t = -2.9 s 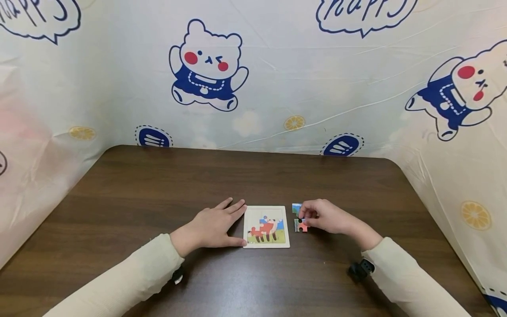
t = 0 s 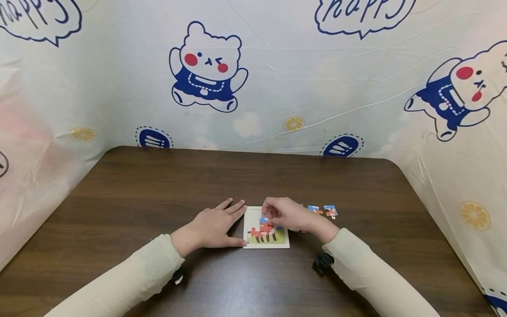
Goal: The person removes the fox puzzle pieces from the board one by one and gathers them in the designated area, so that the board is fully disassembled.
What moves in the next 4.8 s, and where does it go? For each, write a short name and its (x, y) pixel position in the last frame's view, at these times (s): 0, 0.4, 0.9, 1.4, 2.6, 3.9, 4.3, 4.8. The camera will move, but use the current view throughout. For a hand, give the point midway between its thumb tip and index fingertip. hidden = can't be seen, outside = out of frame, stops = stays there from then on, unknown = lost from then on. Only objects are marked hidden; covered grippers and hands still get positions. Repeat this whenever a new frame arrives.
blue and orange fox body puzzle piece: (266, 225) (266, 225) (269, 225) (276, 225) (309, 228) (316, 229) (316, 229) hidden
right hand: (257, 220) (257, 218) (260, 218) (270, 217) (303, 220) (309, 216) (288, 217) (271, 223)

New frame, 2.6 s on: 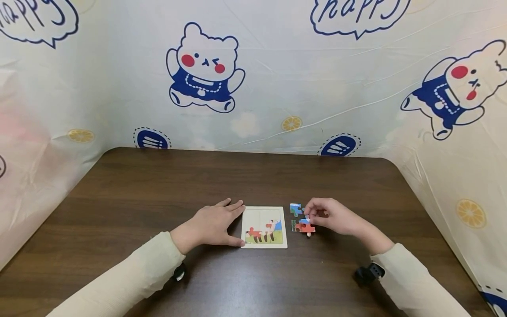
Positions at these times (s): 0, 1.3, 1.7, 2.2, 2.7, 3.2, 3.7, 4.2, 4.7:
right hand: (301, 219) (307, 216) (286, 216) (269, 223) (266, 228) (266, 226) (266, 223) (269, 223) (276, 222)

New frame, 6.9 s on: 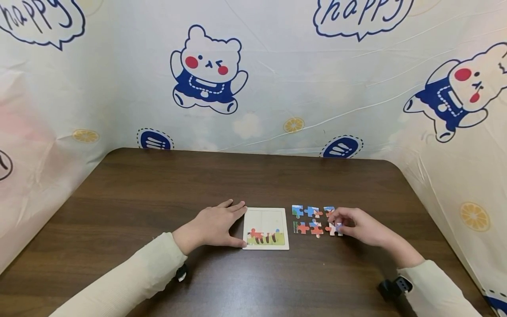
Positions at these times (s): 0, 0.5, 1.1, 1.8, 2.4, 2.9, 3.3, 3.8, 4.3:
right hand: (326, 227) (328, 225) (311, 219) (266, 224) (249, 233) (250, 233) (250, 232) stops

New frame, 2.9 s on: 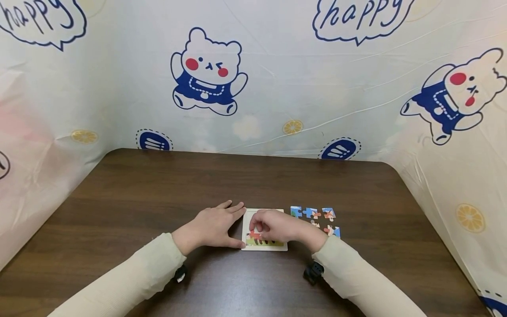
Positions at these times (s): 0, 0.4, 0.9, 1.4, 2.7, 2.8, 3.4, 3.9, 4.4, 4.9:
green puzzle corner with orange tab: (253, 239) (253, 238) (253, 238) (254, 236) (277, 237) (279, 237) (295, 244) (302, 247) stops
right hand: (249, 234) (249, 233) (247, 232) (248, 230) (271, 230) (274, 231) (290, 237) (296, 240) (297, 237) (281, 234)

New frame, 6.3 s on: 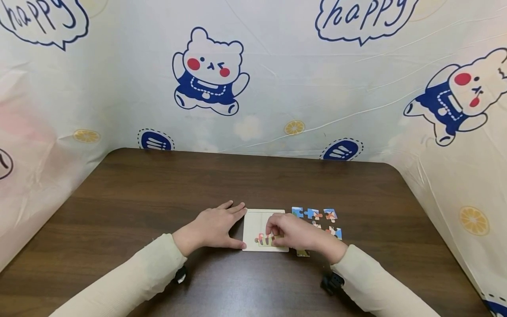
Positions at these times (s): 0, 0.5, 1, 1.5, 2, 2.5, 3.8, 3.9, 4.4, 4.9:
fox legs puzzle piece: (265, 240) (265, 241) (266, 242) (271, 244) (280, 243) (291, 244) (320, 250) stops
right hand: (264, 239) (262, 239) (261, 239) (268, 240) (278, 240) (288, 241) (318, 247) (318, 247) (319, 246) (318, 241)

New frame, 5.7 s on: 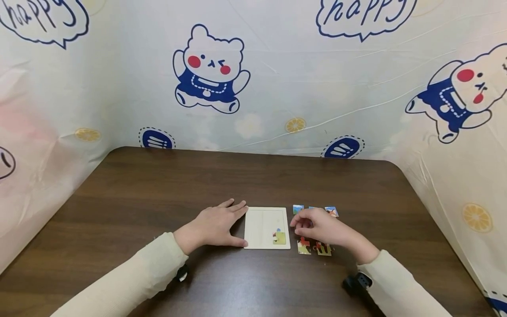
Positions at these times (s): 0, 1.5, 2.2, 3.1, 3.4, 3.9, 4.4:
green puzzle corner with blue tab: (280, 238) (280, 238) (281, 239) (284, 239) (290, 240) (303, 241) (317, 241)
right hand: (287, 231) (271, 241) (271, 235) (275, 236) (281, 236) (294, 237) (309, 237)

